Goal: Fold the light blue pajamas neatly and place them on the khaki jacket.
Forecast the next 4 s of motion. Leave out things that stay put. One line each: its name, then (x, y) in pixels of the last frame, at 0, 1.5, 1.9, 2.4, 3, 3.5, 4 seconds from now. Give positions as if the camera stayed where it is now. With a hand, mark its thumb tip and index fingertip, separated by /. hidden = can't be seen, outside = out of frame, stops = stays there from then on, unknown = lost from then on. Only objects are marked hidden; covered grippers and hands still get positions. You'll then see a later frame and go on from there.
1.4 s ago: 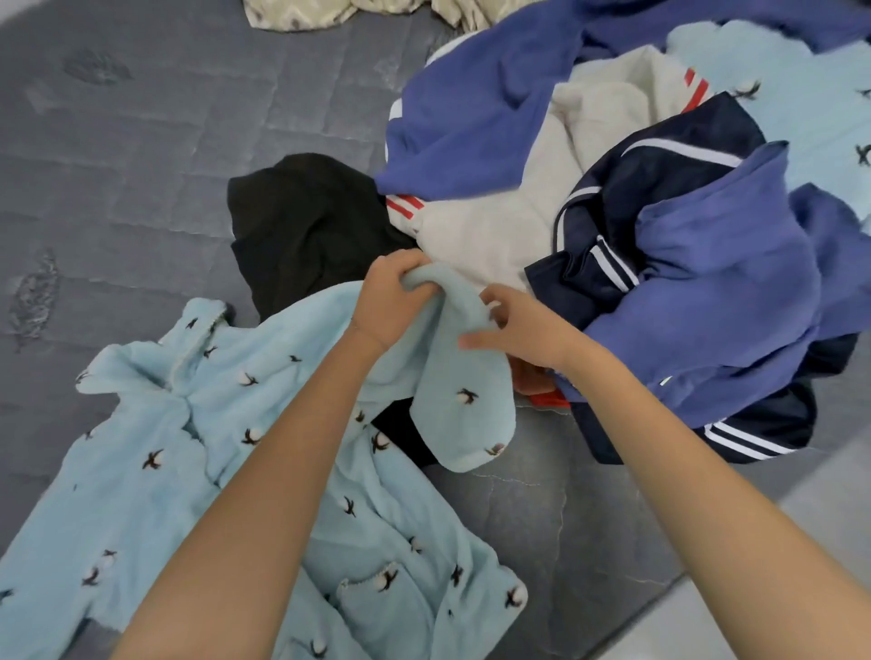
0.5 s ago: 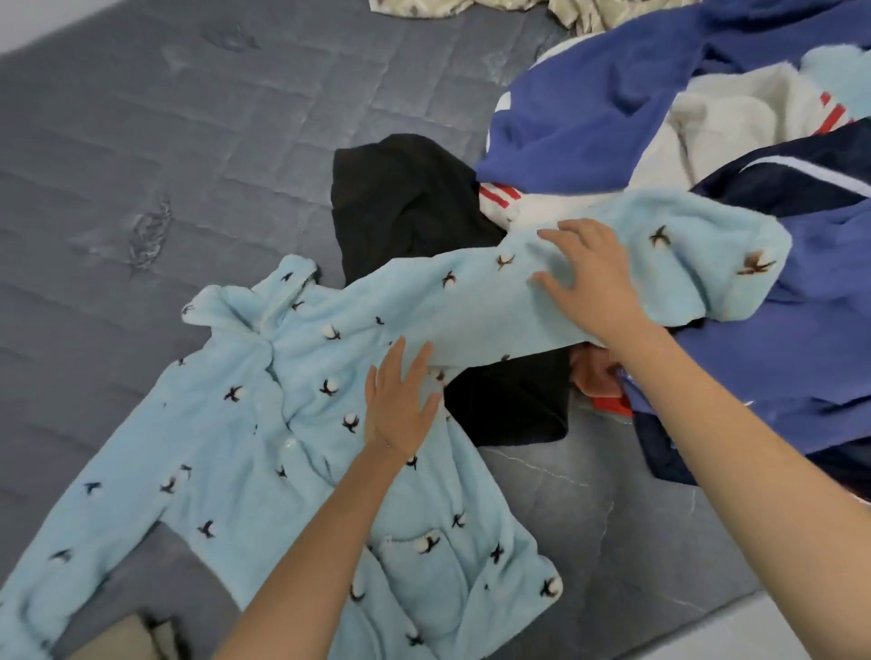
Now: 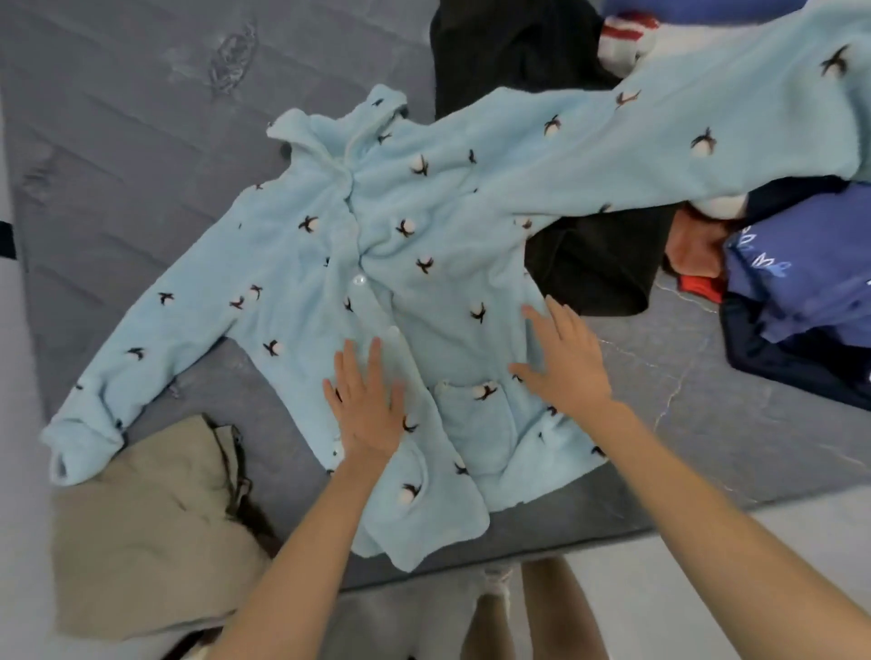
light blue fleece pajama top: (395, 293) (405, 375) (404, 366) (400, 338) (400, 338) (346, 335) (279, 341)
left hand: (396, 377)/(371, 344) (313, 588)/(315, 583) (311, 585)/(307, 588) (355, 474)/(308, 449) (97, 424)/(50, 417) (22, 463)/(24, 462) outside
right hand: (510, 362)/(528, 305) (638, 478)/(631, 481) (657, 466)/(654, 464) (484, 437)/(493, 386) (208, 379)/(206, 325) (145, 399)/(129, 352) (37, 376)/(63, 359)

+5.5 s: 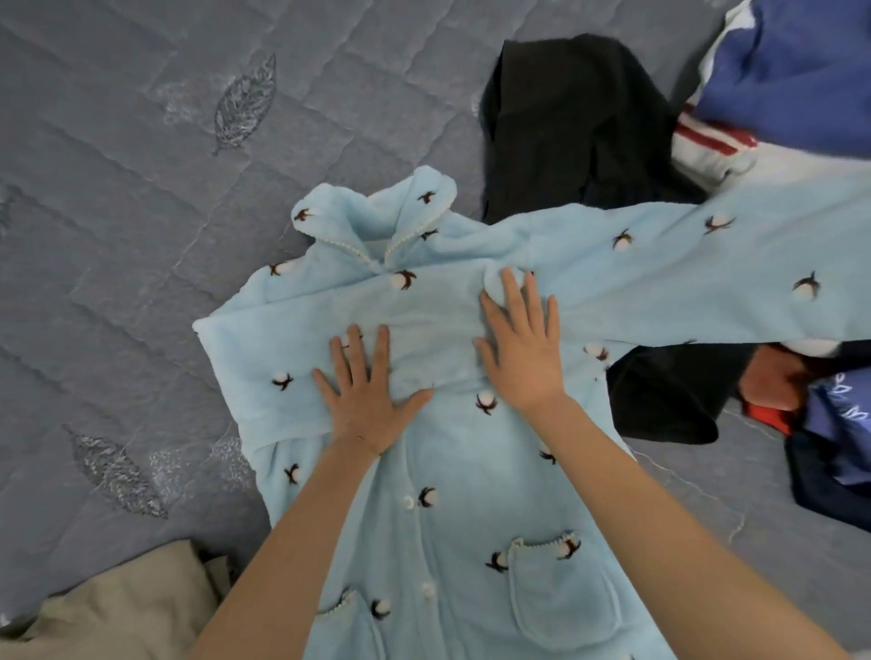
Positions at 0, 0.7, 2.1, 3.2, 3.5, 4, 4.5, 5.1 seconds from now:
light blue fleece pajama top: (435, 469) (495, 466) (485, 450) (435, 459) (440, 463) (440, 463) (438, 472) (420, 465)
left hand: (428, 385)/(378, 327) (665, 351)/(671, 289) (703, 308)/(646, 283) (296, 399)/(277, 359) (298, 474)/(254, 433) (350, 605)/(329, 558) outside (309, 603)/(304, 571)
right hand: (480, 341)/(485, 305) (826, 244)/(851, 202) (702, 267)/(704, 314) (455, 364)/(463, 307) (486, 440)/(503, 378) (549, 570)/(557, 514) (631, 634)/(656, 607) (566, 488)/(552, 499)

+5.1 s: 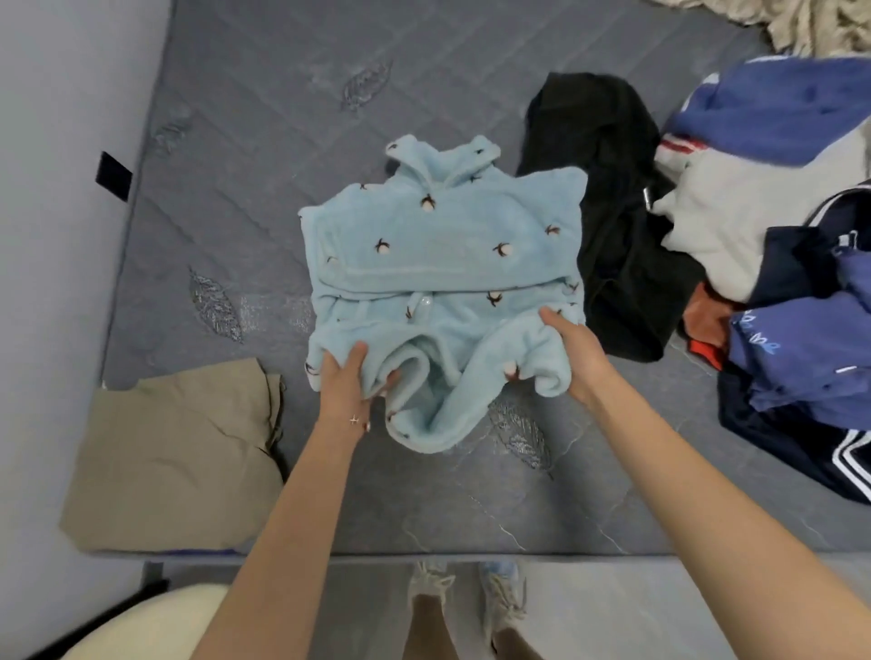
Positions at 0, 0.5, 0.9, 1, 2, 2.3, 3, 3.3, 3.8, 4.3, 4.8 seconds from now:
light blue fleece pajama top: (446, 293) (432, 232) (440, 212) (444, 211) (445, 226) (442, 226) (466, 304) (462, 302) (387, 257) (367, 301) (380, 296)
left hand: (364, 340)/(363, 325) (311, 175)/(312, 174) (344, 165)/(326, 147) (375, 180)/(378, 165) (413, 332)/(421, 257) (376, 322)/(413, 274) (474, 382)/(460, 334) (480, 358)/(457, 310) (347, 253)/(373, 265) (323, 325)/(312, 316) (369, 314)/(353, 292)
right hand: (539, 307)/(529, 323) (563, 159)/(559, 158) (543, 119)/(544, 121) (523, 146)/(523, 142) (519, 236)/(558, 235) (529, 237)/(544, 243) (559, 313)/(565, 319) (558, 311)/(564, 302) (368, 266)/(371, 234) (385, 283)/(388, 248) (363, 272)/(359, 252)

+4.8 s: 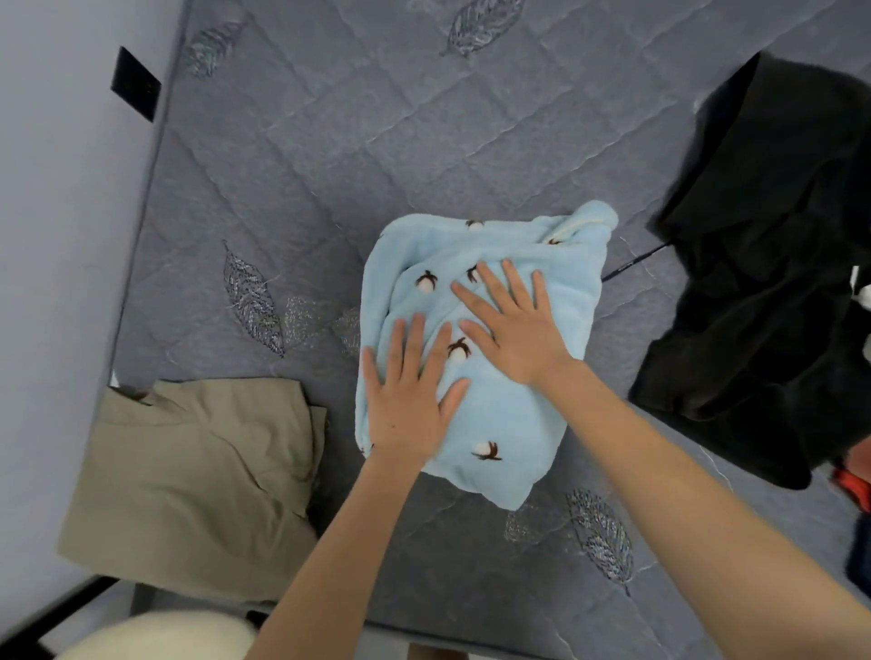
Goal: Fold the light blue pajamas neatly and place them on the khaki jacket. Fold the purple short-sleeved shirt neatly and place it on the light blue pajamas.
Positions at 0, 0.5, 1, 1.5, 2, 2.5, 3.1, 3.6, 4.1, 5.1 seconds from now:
light blue fleece pajama top: (474, 347) (470, 344) (488, 387) (484, 405) (326, 469) (183, 492) (192, 454) stops
left hand: (459, 376)/(439, 334) (421, 402)/(364, 371) (404, 378)/(351, 360) (413, 414)/(380, 383) (151, 467)/(165, 421) (34, 475)/(41, 477) (12, 500)/outside outside/(295, 551) outside outside
right hand: (464, 321)/(456, 279) (468, 273)/(486, 198) (548, 364)/(551, 353) (539, 402)/(538, 358) (369, 489)/(392, 425) (177, 502)/(225, 471) (231, 506)/(307, 450) outside/(698, 602) outside outside

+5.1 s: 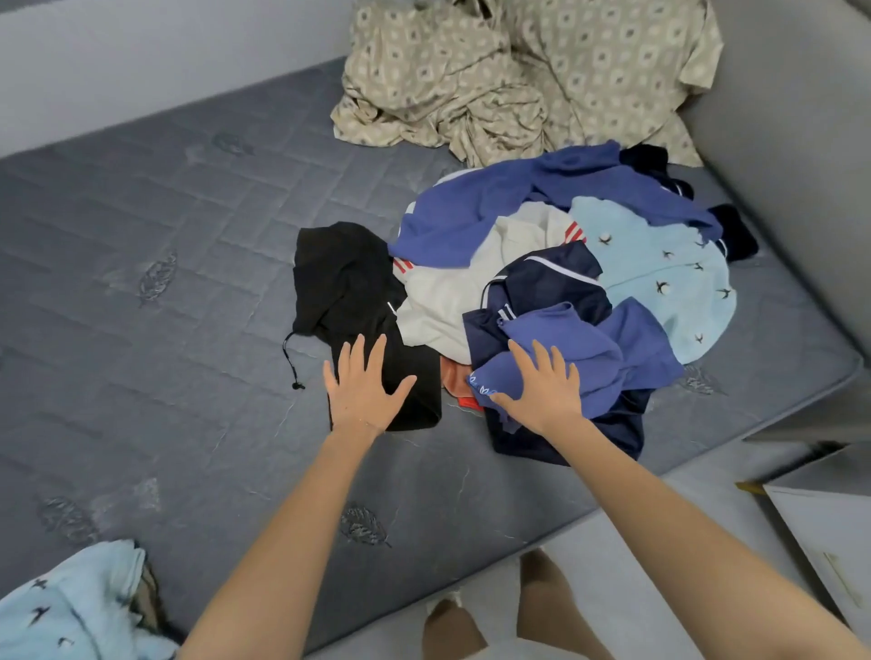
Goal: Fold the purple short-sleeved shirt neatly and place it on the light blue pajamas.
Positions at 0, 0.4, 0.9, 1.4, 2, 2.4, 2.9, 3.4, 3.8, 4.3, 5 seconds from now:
purple embroidered short-sleeved shirt: (578, 354) (578, 354) (569, 368) (516, 352) (190, 434) (49, 513) (207, 510) (270, 483) (277, 484) (260, 489) (30, 594)
left hand: (409, 371)/(377, 332) (503, 356)/(469, 328) (509, 330)/(503, 327) (429, 311)/(432, 318) outside outside (129, 517)/(135, 529) (238, 517)/(231, 503) (309, 561)/(313, 532) (235, 486)/(240, 485) outside
right hand: (493, 389)/(514, 336) (558, 366)/(578, 319) (589, 357)/(596, 347) (531, 318)/(533, 327) (201, 359)/(206, 367) (86, 390)/(96, 403) (234, 474)/(237, 479) (350, 470)/(340, 468) (362, 494)/(352, 466) (329, 472)/(336, 482) (170, 533)/(172, 533)

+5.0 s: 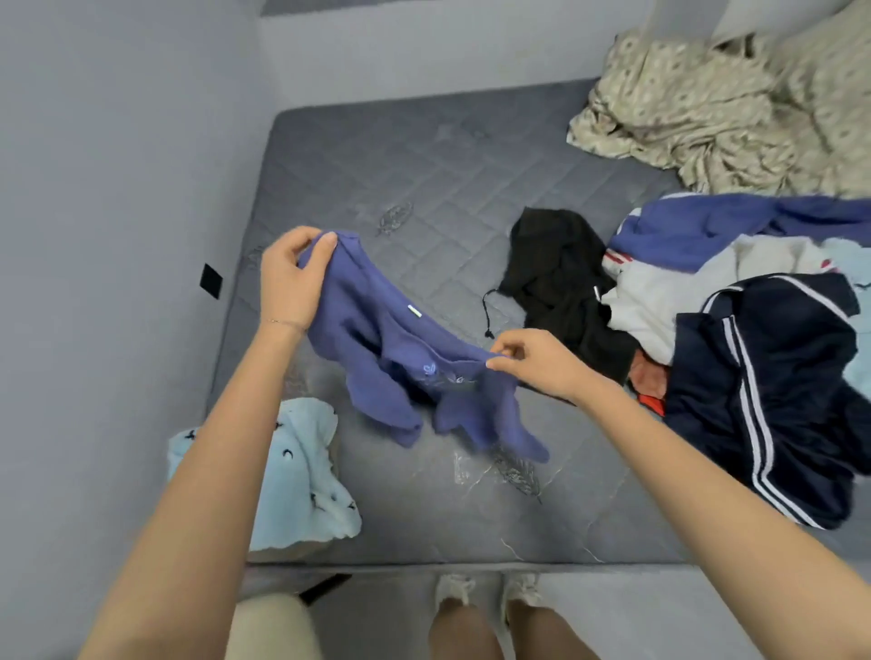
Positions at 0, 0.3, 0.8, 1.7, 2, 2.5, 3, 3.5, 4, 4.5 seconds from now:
purple embroidered short-sleeved shirt: (408, 361) (387, 296) (428, 222) (449, 362) (452, 372) (461, 389) (461, 389) (463, 389) (473, 372) (473, 361)
left hand: (329, 238)/(333, 251) (211, 118)/(224, 139) outside (371, 264)/(372, 272) (385, 283)/(387, 285) (414, 354)/(413, 337) (433, 369)/(434, 354) (473, 321)/(472, 301) (478, 283)/(484, 278) (473, 297)/(478, 280)
right hand: (488, 365)/(494, 364) (539, 204)/(545, 237) outside (513, 249)/(524, 265) (498, 277)/(496, 278) (499, 350)/(514, 331) (524, 344)/(552, 335) (529, 320)/(537, 323) (566, 297)/(568, 303) (553, 302)/(568, 289)

